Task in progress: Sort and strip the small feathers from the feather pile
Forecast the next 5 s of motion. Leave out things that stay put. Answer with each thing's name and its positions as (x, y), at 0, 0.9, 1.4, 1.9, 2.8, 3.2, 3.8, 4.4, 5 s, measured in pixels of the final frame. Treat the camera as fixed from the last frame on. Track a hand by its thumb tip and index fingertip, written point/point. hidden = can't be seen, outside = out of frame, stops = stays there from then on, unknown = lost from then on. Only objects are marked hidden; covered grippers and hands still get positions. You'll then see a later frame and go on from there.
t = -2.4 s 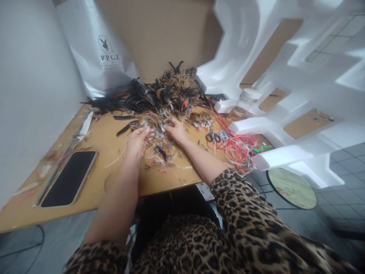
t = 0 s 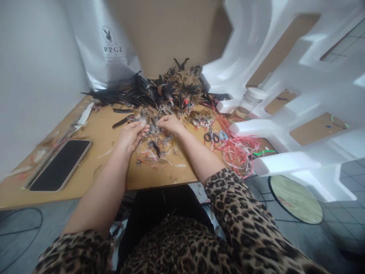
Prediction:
right hand: (158, 125)/(159, 125) (149, 124)/(151, 125) (150, 121)/(152, 122) (149, 124)/(151, 124) (150, 124)/(150, 125) (149, 121)/(150, 123) (149, 121)/(155, 123) (150, 122)/(154, 124) (150, 121)/(151, 122)

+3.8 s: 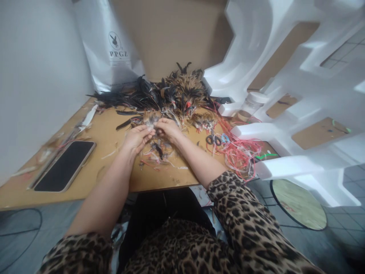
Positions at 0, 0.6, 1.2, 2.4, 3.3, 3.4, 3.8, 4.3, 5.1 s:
bunch of small brown-grey feathers: (151, 121) (150, 121) (150, 121) (149, 121) (140, 118) (140, 118) (148, 121) stops
left hand: (153, 129)/(151, 128) (150, 127)/(150, 127) (151, 128)/(150, 127) (152, 129)/(151, 127) (143, 124)/(143, 122) (143, 125)/(143, 122) (150, 129)/(150, 127) stops
right hand: (153, 123)/(159, 126) (153, 124)/(158, 127) (153, 123)/(155, 125) (152, 123)/(155, 126) (156, 136)/(157, 138) (156, 132)/(157, 134) (153, 122)/(155, 124) stops

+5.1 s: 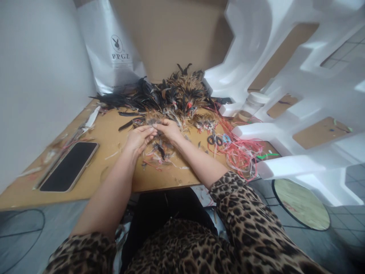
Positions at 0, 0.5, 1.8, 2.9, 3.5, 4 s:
bunch of small brown-grey feathers: (151, 123) (152, 123) (134, 118) (142, 119) (150, 122) (151, 124)
left hand: (154, 129)/(154, 128) (155, 130)/(155, 128) (139, 121)/(139, 122) (147, 124)/(147, 126) (154, 127)/(153, 128) (157, 129)/(157, 130)
right hand: (153, 125)/(156, 126) (154, 125)/(158, 126) (160, 123)/(159, 123) (162, 126)/(162, 127) (154, 125)/(155, 126) (155, 124)/(156, 125)

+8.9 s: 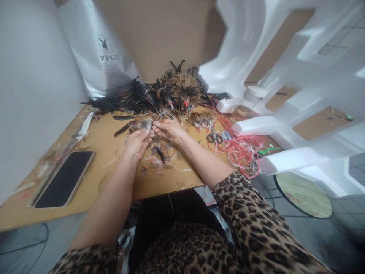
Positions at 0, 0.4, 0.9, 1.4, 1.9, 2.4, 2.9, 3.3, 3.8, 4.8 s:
bunch of small brown-grey feathers: (147, 126) (149, 126) (150, 127) (140, 124) (142, 126) (140, 124) (146, 126) (147, 126) (148, 126) (137, 123)
left hand: (150, 131)/(150, 131) (154, 132)/(154, 132) (156, 134)/(156, 134) (147, 129)/(146, 128) (148, 130)/(148, 130) (147, 129)/(146, 129) (152, 132)/(152, 132) (153, 133)/(153, 133) (153, 133)/(153, 132) (143, 128)/(144, 128)

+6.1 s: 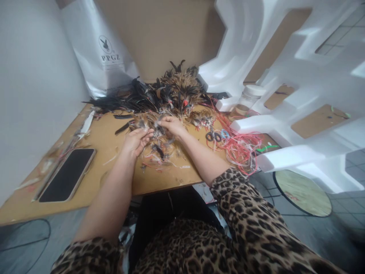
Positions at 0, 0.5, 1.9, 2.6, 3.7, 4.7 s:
right hand: (157, 122)/(161, 125) (153, 128)/(156, 129) (163, 128)/(162, 129) (164, 127)/(163, 128) (151, 124)/(155, 126) (154, 120)/(157, 126)

